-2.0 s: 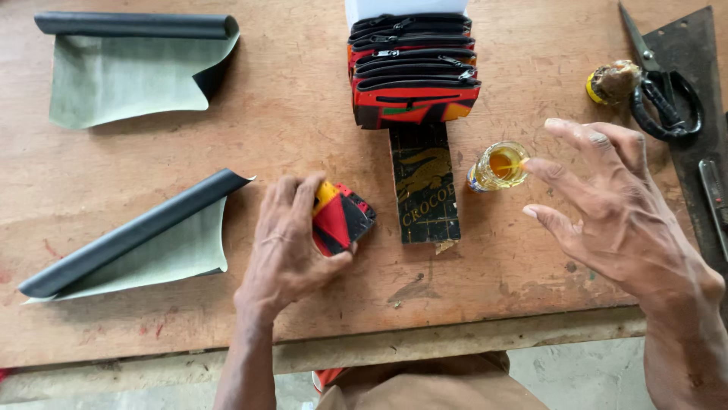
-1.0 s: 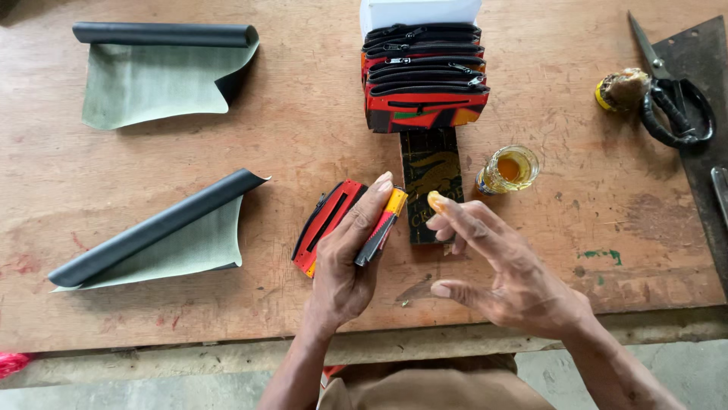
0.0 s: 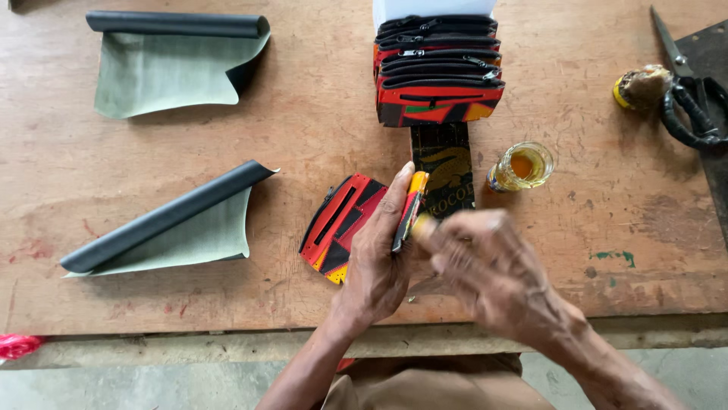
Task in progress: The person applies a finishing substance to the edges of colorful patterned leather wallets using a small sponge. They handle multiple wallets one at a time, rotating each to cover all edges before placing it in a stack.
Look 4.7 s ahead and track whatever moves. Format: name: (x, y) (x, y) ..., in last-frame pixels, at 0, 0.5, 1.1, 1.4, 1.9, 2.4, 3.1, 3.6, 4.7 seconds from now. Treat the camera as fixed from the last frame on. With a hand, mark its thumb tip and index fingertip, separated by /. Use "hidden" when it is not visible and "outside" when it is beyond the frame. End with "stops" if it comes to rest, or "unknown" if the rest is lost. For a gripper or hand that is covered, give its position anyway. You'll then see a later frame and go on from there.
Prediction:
patchwork leather wallet with yellow band: (408, 212) (408, 213) (409, 225) (410, 222) (403, 219) (390, 220) (368, 211) (359, 207) (369, 270)
left hand: (425, 230)/(402, 170) (410, 225)/(404, 170) (410, 230)/(408, 178) (409, 229)/(412, 178) (413, 228)/(402, 175) (395, 232)/(405, 181) (380, 228)/(405, 179) (375, 221)/(397, 169) (391, 269)/(388, 248)
right hand: (439, 264)/(422, 231) (455, 238)/(432, 211) (442, 255)/(427, 222) (443, 256)/(431, 213) (421, 294)/(400, 270) (445, 243)/(441, 191) (452, 249)/(437, 210) (442, 256)/(417, 236) (531, 211)/(534, 171)

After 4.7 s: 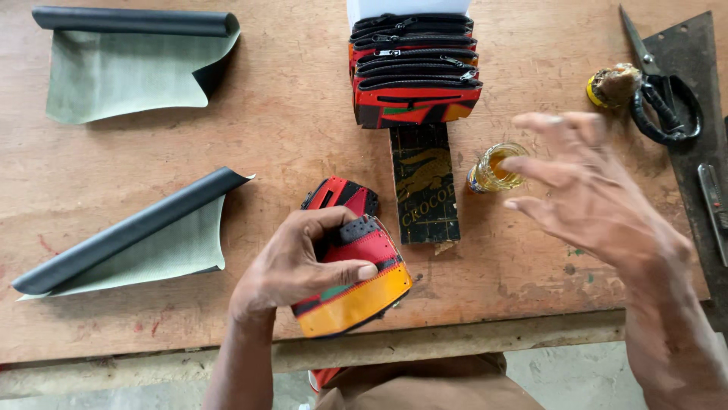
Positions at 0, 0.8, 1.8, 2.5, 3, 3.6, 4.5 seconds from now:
patchwork leather wallet with yellow band: (350, 277) (350, 270) (345, 262) (342, 254) (340, 246) (401, 271) (387, 252)
left hand: (373, 275)/(369, 253) (392, 273)/(390, 255) (390, 264)/(392, 248) (386, 252)/(384, 234) (380, 239)/(381, 221) (386, 253)/(422, 234) (377, 248)/(393, 220)
right hand: (510, 210)/(512, 170) (446, 300)/(423, 229) (449, 284)/(416, 262) (442, 278)/(416, 266) (444, 296)/(426, 290) (437, 262)/(459, 172) (522, 215)/(525, 167)

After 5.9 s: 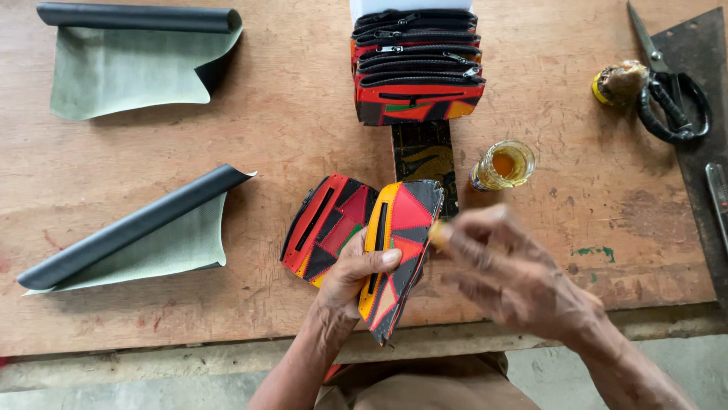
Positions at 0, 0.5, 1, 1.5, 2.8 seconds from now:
patchwork leather wallet with yellow band: (398, 255) (396, 250) (392, 247) (382, 238) (397, 215)
left hand: (396, 254)/(412, 232) (395, 251)/(406, 231) (389, 249)/(402, 223) (378, 238)/(388, 214) (399, 246)/(405, 210)
right hand: (447, 279)/(434, 224) (457, 255)/(435, 224) (444, 271)/(409, 251) (425, 298)/(397, 266) (503, 299)/(516, 209)

